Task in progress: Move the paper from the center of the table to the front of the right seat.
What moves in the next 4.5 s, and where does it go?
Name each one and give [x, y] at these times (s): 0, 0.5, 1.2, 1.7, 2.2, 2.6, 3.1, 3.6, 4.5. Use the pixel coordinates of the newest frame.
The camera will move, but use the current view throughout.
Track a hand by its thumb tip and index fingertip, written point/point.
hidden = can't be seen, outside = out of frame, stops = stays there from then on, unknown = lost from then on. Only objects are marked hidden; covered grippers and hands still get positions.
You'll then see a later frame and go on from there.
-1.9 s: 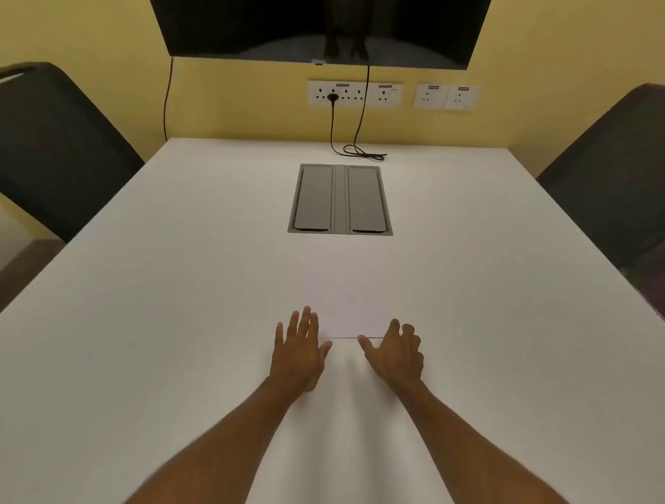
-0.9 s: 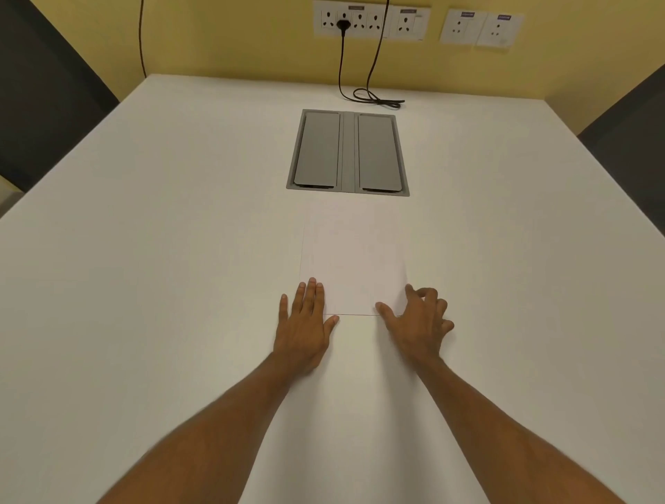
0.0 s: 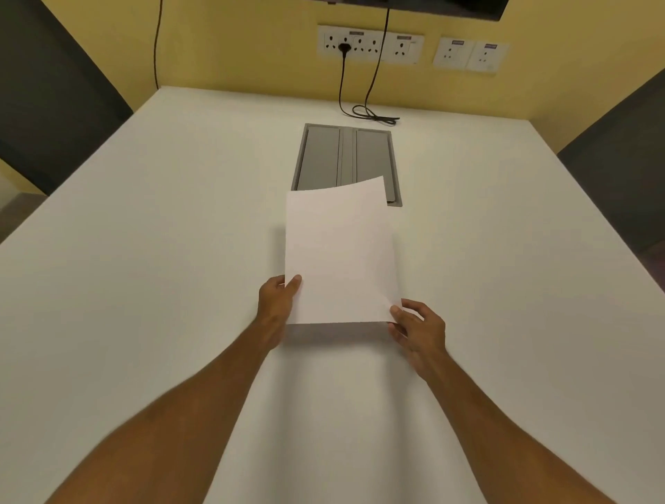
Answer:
white paper sheet: [341, 255] [378, 348] outside hidden hidden hidden hidden outside outside
left hand: [298, 280]/[293, 280] [300, 361]/[308, 347] outside unknown
right hand: [393, 310]/[399, 305] [443, 388]/[441, 375] outside unknown

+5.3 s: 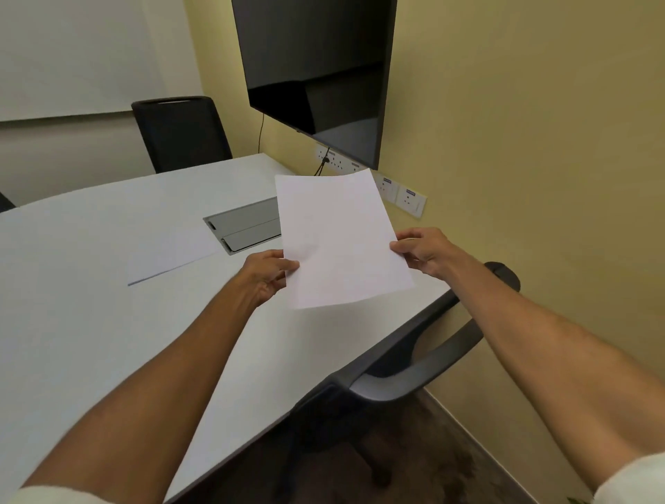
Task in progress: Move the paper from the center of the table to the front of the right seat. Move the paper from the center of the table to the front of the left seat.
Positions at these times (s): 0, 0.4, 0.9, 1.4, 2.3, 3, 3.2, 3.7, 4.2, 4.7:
white paper sheet: [339, 238] [315, 229] [314, 260] [316, 289] [315, 297] [314, 298] [315, 298] [314, 303] [314, 303] hidden
left hand: [298, 269]/[295, 258] [288, 262]/[282, 255] [298, 293]/[292, 286] [306, 317]/[296, 313] [303, 326]/[289, 321] [300, 327]/[285, 317] [300, 323]/[282, 318] [283, 291]/[268, 287] [265, 252]/[245, 242] [145, 304]/[107, 297]
right hand: [389, 250]/[392, 242] [355, 237]/[357, 228] [347, 265]/[347, 257] [346, 291]/[345, 284] [347, 300]/[346, 291] [349, 302]/[345, 292] [349, 301]/[346, 291] [326, 267]/[334, 260] [278, 246]/[287, 227] [158, 290]/[169, 258]

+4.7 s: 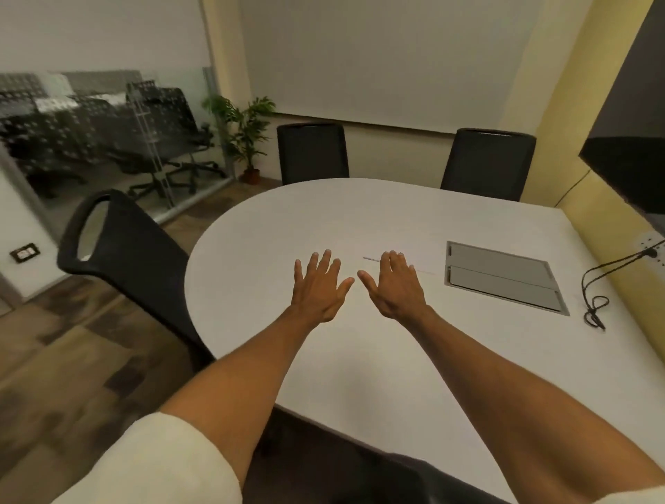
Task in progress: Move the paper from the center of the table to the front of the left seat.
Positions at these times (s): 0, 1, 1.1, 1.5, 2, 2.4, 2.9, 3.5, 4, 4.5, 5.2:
left hand: [357, 276]/[344, 256] [64, 204]/[53, 191] [64, 197]/[54, 185] [77, 170]/[70, 161] [104, 163]/[104, 157] [115, 150]/[118, 144] [182, 138]/[188, 133] [248, 144]/[258, 140] [275, 158]/[288, 157] [302, 168]/[316, 169] [342, 186]/[355, 189]
right hand: [370, 273]/[394, 257] [71, 199]/[104, 185] [69, 193]/[100, 179] [81, 167]/[108, 160] [107, 161]/[131, 161] [122, 150]/[145, 148] [187, 140]/[207, 139] [247, 145]/[263, 147] [273, 158]/[284, 164] [298, 170]/[307, 177] [335, 186]/[342, 195]

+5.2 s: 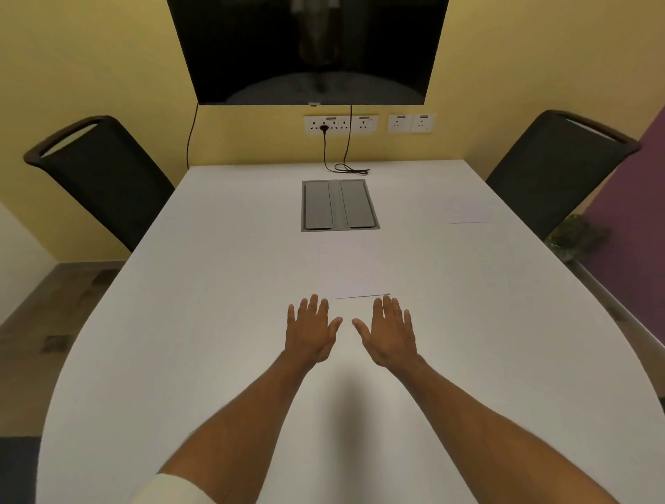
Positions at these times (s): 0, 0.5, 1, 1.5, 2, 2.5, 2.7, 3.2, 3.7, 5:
white paper sheet: [350, 267] [350, 267] [350, 267] [350, 267] [351, 267] [340, 269] [334, 276] [356, 299] [437, 334] outside
left hand: [336, 315]/[323, 296] [348, 298]/[335, 285] [342, 293]/[328, 278] [342, 295]/[328, 280] [342, 295]/[328, 279] [315, 284]/[309, 290] [306, 288]/[307, 293] [318, 311]/[322, 309] [391, 333]/[382, 341] outside
right hand: [358, 316]/[381, 297] [364, 293]/[382, 280] [362, 286]/[382, 274] [362, 288]/[378, 271] [382, 279]/[384, 277] [375, 283]/[377, 280] [374, 289]/[376, 285] [397, 310]/[397, 307] [499, 360]/[498, 348] outside

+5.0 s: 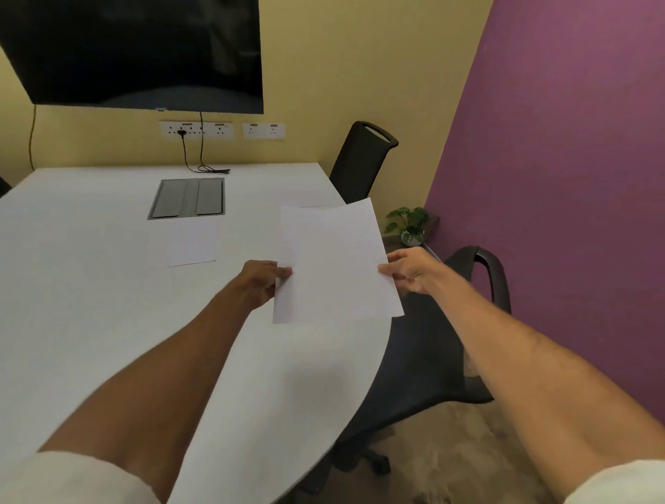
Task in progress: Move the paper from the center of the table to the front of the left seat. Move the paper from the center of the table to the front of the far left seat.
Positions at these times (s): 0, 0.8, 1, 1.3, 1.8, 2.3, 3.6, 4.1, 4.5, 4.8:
white paper sheet: [332, 263] [312, 283] [313, 298] [307, 314] [308, 316] [309, 321] [312, 335] stops
left hand: [292, 274]/[290, 271] [293, 317]/[289, 315] [297, 332]/[293, 329] [298, 346]/[288, 348] [301, 349]/[291, 351] [301, 352]/[293, 352] [268, 317]/[254, 319] [269, 286]/[254, 274] [241, 299]/[225, 278] [179, 320]/[162, 294]
right hand: [376, 269]/[376, 262] [340, 279]/[337, 273] [336, 292]/[333, 286] [331, 307]/[327, 301] [332, 310]/[329, 303] [331, 314]/[329, 307] [306, 291]/[313, 286] [288, 281]/[302, 265] [254, 298]/[278, 275] [191, 315]/[223, 284]

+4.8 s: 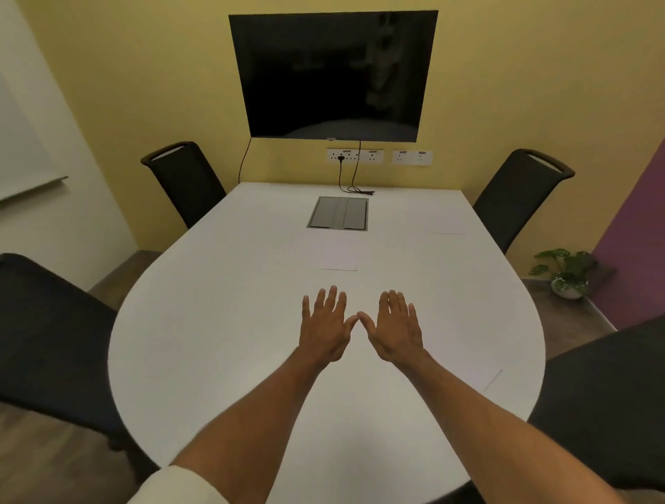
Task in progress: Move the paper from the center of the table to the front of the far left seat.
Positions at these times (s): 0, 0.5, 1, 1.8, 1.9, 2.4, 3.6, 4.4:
left hand: [351, 312]/[338, 288] [288, 271]/[284, 255] [294, 253]/[291, 243] [318, 264]/[313, 257] [320, 266]/[314, 259] [323, 267]/[315, 260] [298, 257]/[296, 257] [303, 265]/[303, 262]
right hand: [360, 310]/[384, 290] [301, 270]/[326, 256] [303, 252]/[326, 242] [341, 262]/[360, 260] [342, 262]/[361, 261] [349, 261]/[357, 261] [348, 262]/[349, 257] [351, 267]/[354, 265]

